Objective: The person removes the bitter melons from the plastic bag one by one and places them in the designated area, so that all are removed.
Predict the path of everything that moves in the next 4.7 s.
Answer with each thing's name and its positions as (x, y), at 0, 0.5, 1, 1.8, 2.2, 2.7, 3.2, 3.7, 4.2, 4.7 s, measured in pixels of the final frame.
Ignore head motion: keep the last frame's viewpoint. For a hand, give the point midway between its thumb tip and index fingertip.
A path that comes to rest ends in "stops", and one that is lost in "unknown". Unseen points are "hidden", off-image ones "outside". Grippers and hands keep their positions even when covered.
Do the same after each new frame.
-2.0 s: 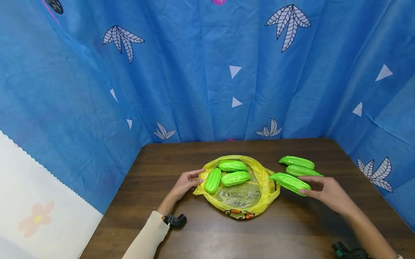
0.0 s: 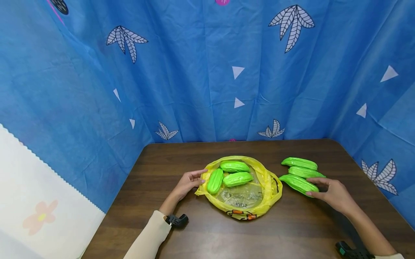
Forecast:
right hand: (308, 188) (309, 188) (311, 188) (305, 178) (293, 176) (278, 173) (261, 174) (250, 174) (246, 175) (246, 177)

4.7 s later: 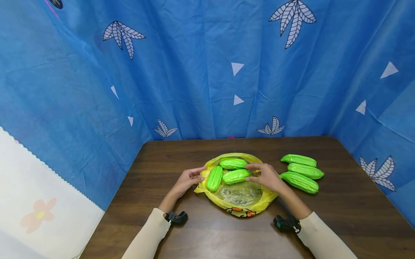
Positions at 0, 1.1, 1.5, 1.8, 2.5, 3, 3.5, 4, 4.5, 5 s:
green toy bitter melon: (236, 176) (236, 178) (236, 179) (236, 179) (236, 179) (237, 179) (237, 176) (236, 173) (240, 178) (249, 182)
right hand: (246, 175) (244, 179) (244, 179) (244, 180) (245, 180) (245, 179) (245, 177) (245, 175) (249, 179) (259, 183)

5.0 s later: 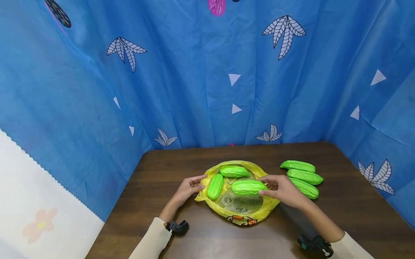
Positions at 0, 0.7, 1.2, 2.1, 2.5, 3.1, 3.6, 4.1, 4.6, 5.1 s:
green toy bitter melon: (249, 187) (264, 190) (278, 192) (296, 196) (302, 199) (310, 201) stops
right hand: (259, 188) (277, 191) (292, 195) (312, 200) (317, 202) (324, 205) stops

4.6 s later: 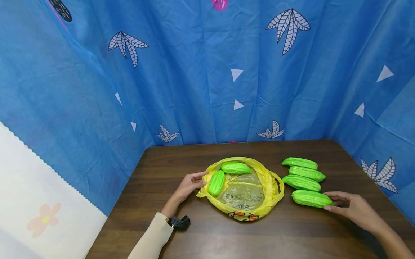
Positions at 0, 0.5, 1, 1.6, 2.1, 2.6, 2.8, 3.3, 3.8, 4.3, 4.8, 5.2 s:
right hand: (327, 203) (325, 202) (326, 202) (329, 201) (325, 196) (303, 194) (293, 191) (271, 186) (253, 181) (239, 180) (231, 180) (228, 180)

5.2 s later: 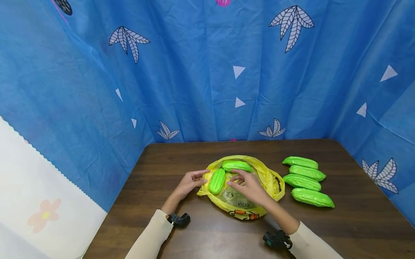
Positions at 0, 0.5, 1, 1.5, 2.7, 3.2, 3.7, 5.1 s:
green toy bitter melon: (217, 181) (217, 181) (217, 181) (219, 181) (221, 181) (222, 181) (224, 181) (233, 179)
right hand: (229, 178) (224, 178) (222, 179) (220, 178) (222, 181) (224, 181) (226, 183) (239, 181)

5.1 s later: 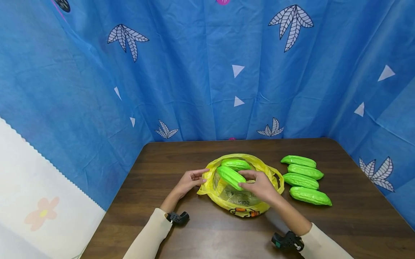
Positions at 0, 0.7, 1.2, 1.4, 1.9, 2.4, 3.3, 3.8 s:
green toy bitter melon: (231, 178) (239, 179) (248, 180) (251, 180) (262, 182) (272, 184) (288, 195) (295, 199)
right hand: (238, 180) (245, 181) (255, 181) (259, 182) (270, 184) (282, 187) (300, 197) (307, 202)

